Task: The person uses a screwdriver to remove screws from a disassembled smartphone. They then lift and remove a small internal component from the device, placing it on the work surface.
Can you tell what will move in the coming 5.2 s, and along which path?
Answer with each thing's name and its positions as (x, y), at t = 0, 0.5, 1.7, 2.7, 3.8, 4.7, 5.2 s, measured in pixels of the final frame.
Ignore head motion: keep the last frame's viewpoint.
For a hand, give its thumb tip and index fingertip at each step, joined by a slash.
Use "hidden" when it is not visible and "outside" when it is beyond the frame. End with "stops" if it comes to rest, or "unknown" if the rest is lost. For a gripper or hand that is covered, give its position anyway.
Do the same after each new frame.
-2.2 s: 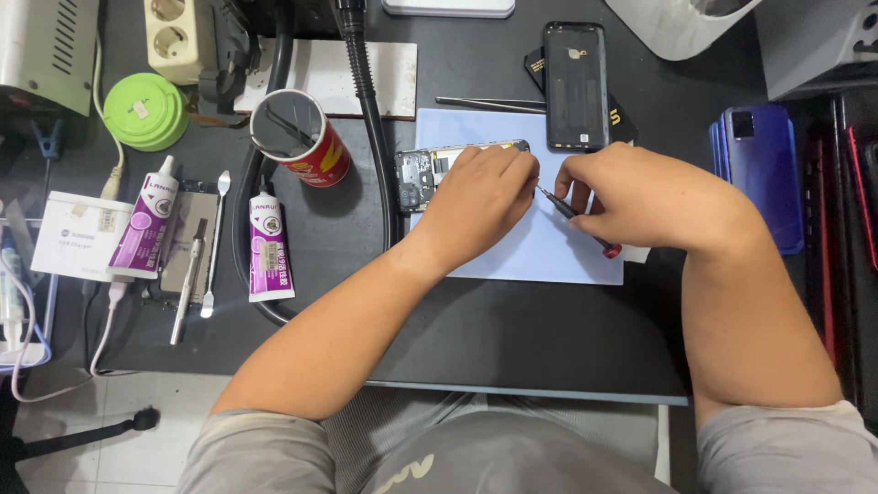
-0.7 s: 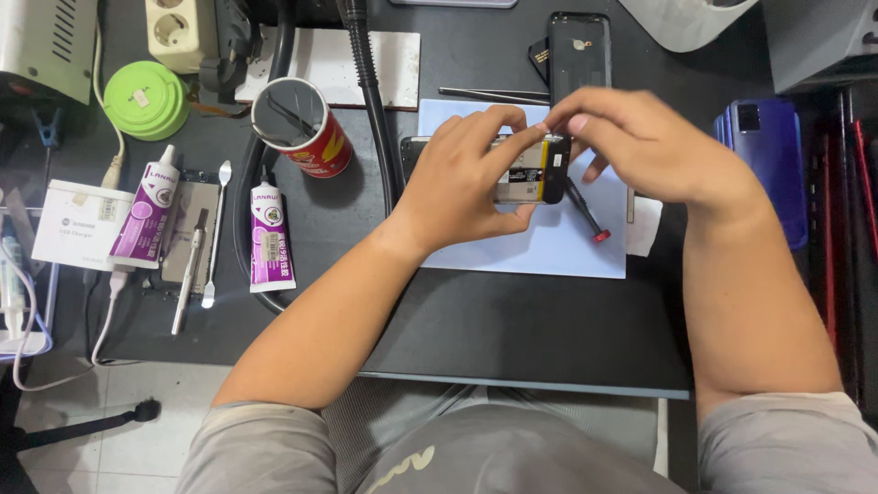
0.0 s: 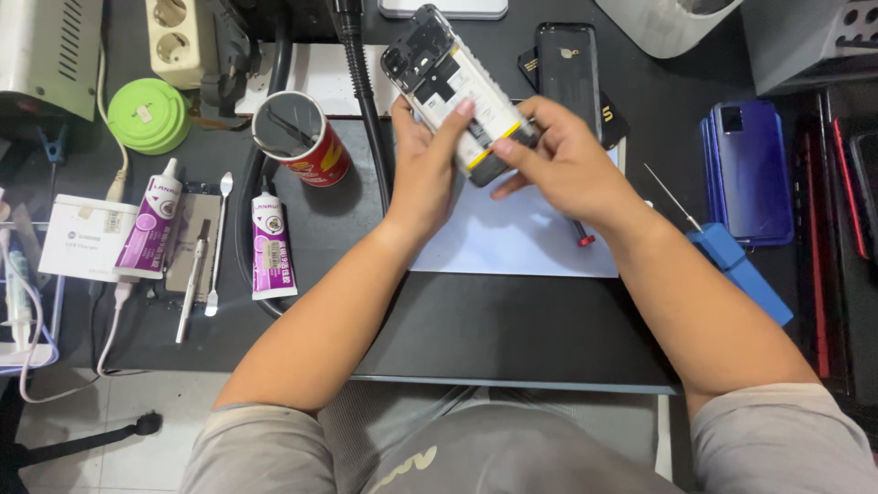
opened smartphone with exposed battery: (458, 96) (457, 96) (468, 106) (468, 108) (475, 111) (487, 113) (482, 111)
flat black speaker module: (502, 159) (490, 171) (481, 181) (478, 183) (481, 170) (510, 154) (506, 149)
left hand: (463, 108)/(435, 81) (467, 102)/(431, 62) (412, 89)/(442, 59) (403, 91)/(448, 61) (441, 95)/(453, 70) (494, 153)/(462, 76) (496, 149)/(456, 75)
right hand: (500, 144)/(497, 133) (510, 137)/(513, 121) (507, 188)/(509, 159) (510, 184)/(509, 162) (509, 159)/(514, 155) (525, 137)/(527, 138) (514, 162)/(510, 145)

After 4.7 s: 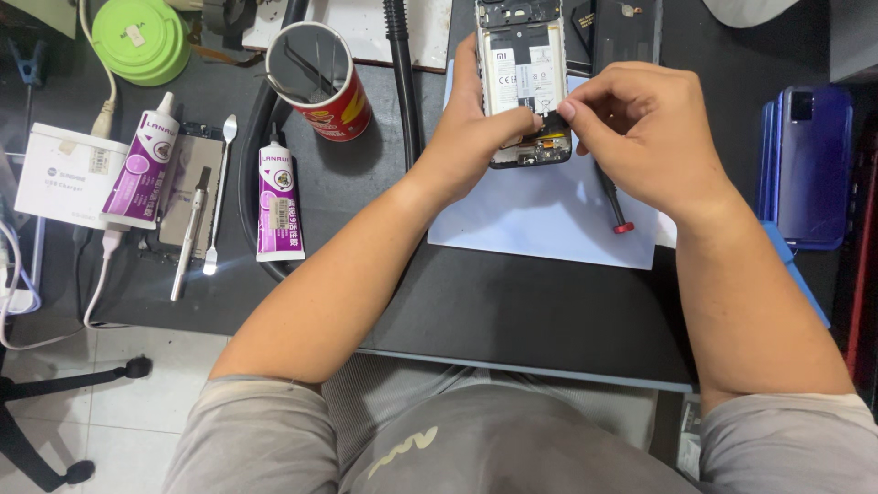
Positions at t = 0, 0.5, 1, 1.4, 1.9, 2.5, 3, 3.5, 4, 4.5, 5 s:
opened smartphone with exposed battery: (524, 74) (519, 71) (522, 76) (522, 74) (523, 74) (521, 75) (522, 73) (524, 74) (527, 75) (536, 83) (539, 84)
flat black speaker module: (546, 123) (542, 118) (544, 124) (547, 124) (549, 124) (543, 116) (542, 73) (559, 70) (559, 79) (587, 76) (589, 83)
left hand: (528, 121)/(500, 27) (530, 116)/(493, 25) (531, 120)/(498, 29) (530, 122)/(496, 28) (534, 123)/(495, 27) (513, 89)/(500, 25) (500, 63)/(503, 21) (497, 68)/(503, 24) (517, 66)/(512, 25) (539, 82)/(525, 24) (544, 86)/(526, 24)
right hand: (568, 105)/(568, 107) (552, 134)/(552, 113) (553, 132)/(568, 121) (567, 115)/(577, 111) (565, 115)/(597, 123) (559, 111)/(556, 94) (587, 92)/(582, 85) (591, 77)/(591, 62) (588, 91)/(620, 45) (624, 72)/(630, 41) (624, 71)/(624, 59)

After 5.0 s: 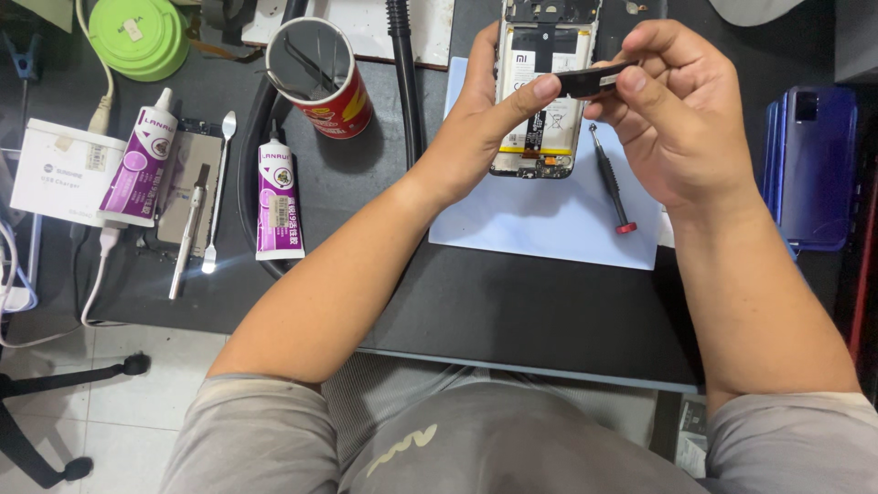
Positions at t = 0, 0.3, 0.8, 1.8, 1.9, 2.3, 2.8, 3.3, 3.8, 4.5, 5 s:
opened smartphone with exposed battery: (542, 82) (543, 84) (517, 72) (511, 67) (513, 66) (516, 68) (519, 71) (555, 91) stops
flat black speaker module: (593, 81) (589, 87) (649, 25) hidden hidden hidden hidden hidden hidden hidden hidden
small charging circuit board: (550, 169) (549, 170) (527, 155) (519, 149) (521, 150) (533, 150) (534, 152) (556, 179) (560, 187) (561, 191) (554, 185)
left hand: (547, 84)/(529, 21) (547, 93)/(530, 22) (507, 52)/(508, 12) (468, 35)/(495, 16) (471, 34)/(499, 13) (470, 31)/(506, 26) (467, 36)/(506, 27) (552, 150)/(539, 29) (552, 163)/(528, 47) (551, 165)/(528, 46) (553, 165)/(521, 37)
right hand: (628, 70)/(628, 57) (632, 80)/(630, 59) (686, 4)/outside (533, 140)/(556, 69) (531, 136)/(559, 63) (541, 129)/(566, 72) (549, 140)/(552, 73) (569, 155)/(593, 95) (575, 161)/(594, 111) (576, 167)/(596, 114) (565, 180)/(590, 102)

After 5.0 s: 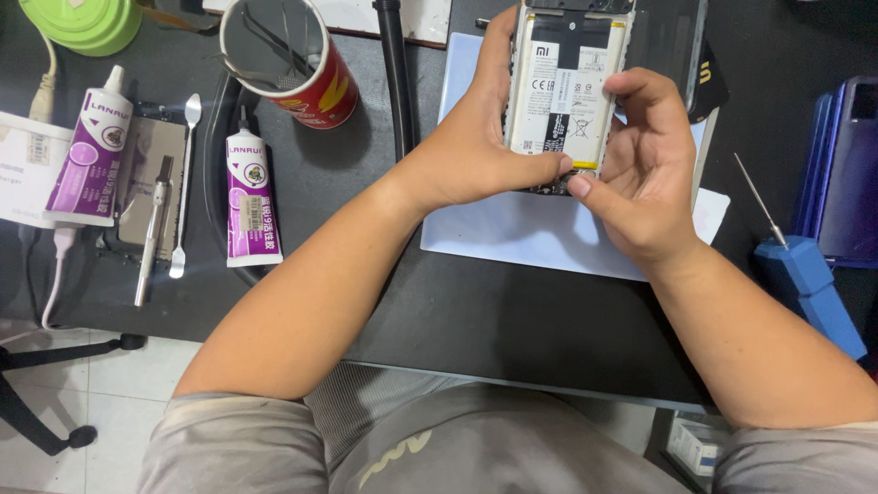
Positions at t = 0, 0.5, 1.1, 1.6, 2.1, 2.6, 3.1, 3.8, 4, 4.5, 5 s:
opened smartphone with exposed battery: (565, 82) (567, 83) (572, 87) (570, 86) (569, 84) (570, 84) (571, 86) (554, 69) (548, 64) (537, 56) (542, 60)
small charging circuit board: (562, 187) (566, 186) (568, 184) (565, 183) (547, 182) (545, 180) (546, 180) (546, 174) (544, 170) (548, 162) (547, 157)
left hand: (562, 162)/(533, 11) (565, 173)/(528, 4) (561, 174)/(530, 5) (557, 164)/(533, 8) (566, 143)/outside (569, 130)/outside (568, 136)/outside (564, 90)/outside (549, 85)/outside (538, 69)/outside (547, 72)/outside
right hand: (575, 182)/(610, 93) (578, 177)/(614, 92) (579, 174)/(617, 91) (571, 174)/(614, 94) (561, 177)/(611, 96) (561, 178)/(611, 104) (559, 179)/(611, 101) (535, 185)/(592, 106) (532, 184)/(587, 110) (533, 174)/(563, 126) (556, 149)/(572, 125)

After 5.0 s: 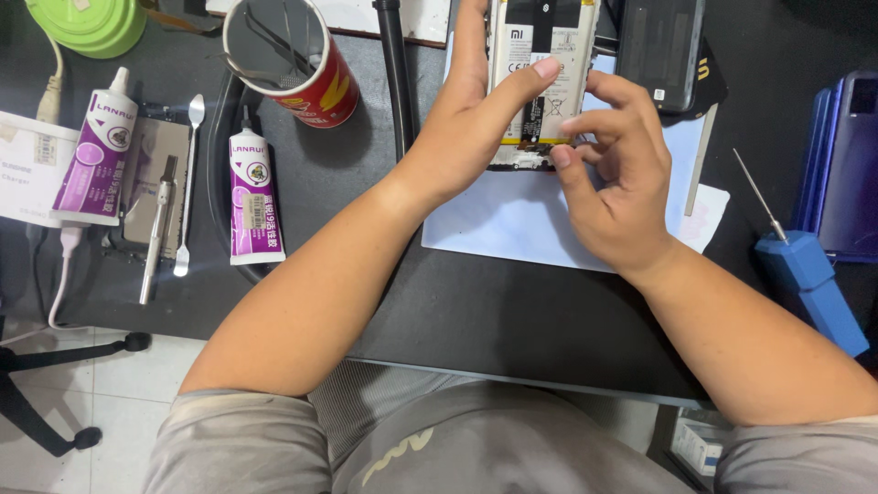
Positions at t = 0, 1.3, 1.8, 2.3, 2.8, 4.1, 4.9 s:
opened smartphone with exposed battery: (540, 58) (528, 47) (524, 46) (512, 44) (526, 55) (525, 98) (514, 81)
small charging circuit board: (546, 154) (549, 156) (541, 143) (622, 108) (622, 111) (586, 115) (569, 110)
left hand: (545, 70)/outside (517, 50)/outside (510, 47)/outside (483, 26)/outside (499, 31)/outside (567, 140)/(523, 26) (560, 124)/outside
right hand: (555, 146)/(571, 122) (561, 155)/(574, 148) (559, 146)/(568, 135) (619, 124)/(625, 106) (606, 122)/(655, 97) (585, 120)/(627, 64) (565, 86)/(580, 66)

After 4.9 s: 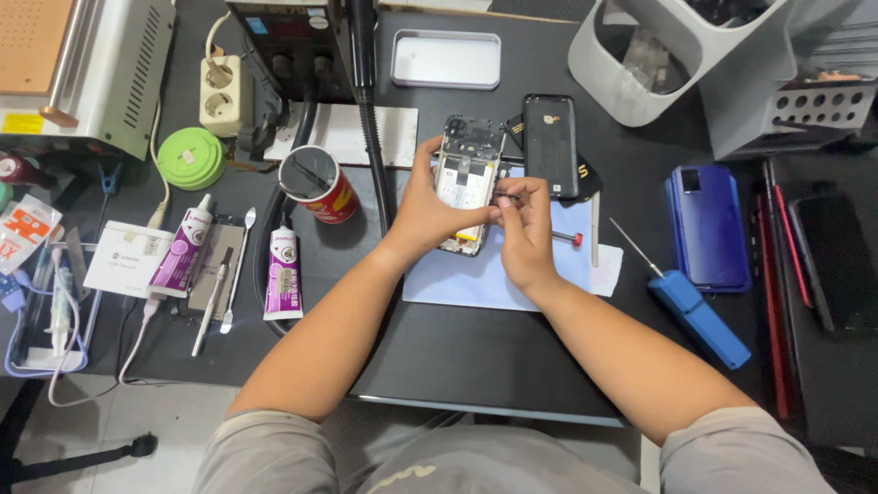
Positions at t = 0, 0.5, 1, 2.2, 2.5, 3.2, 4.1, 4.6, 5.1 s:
opened smartphone with exposed battery: (465, 185) (468, 187) (464, 200) (458, 213) (456, 225) (456, 234) (448, 237) stops
small charging circuit board: (505, 200) (524, 193) (523, 188) (528, 186) (528, 186) (519, 180) (494, 180) stops
left hand: (500, 210)/(453, 132) (490, 180)/(458, 129) (490, 187)/(465, 134) (484, 223)/(431, 149) (485, 234)/(455, 157) (486, 230)/(450, 170) (489, 197)/(486, 172) (488, 185)/(482, 167) (484, 185)/(481, 164)
right hand: (498, 185)/(505, 172) (512, 179)/(521, 166) (510, 186)/(531, 163) (523, 180)/(549, 172) (522, 180)/(548, 172) (516, 179)/(527, 167) (504, 181)/(505, 170) stops

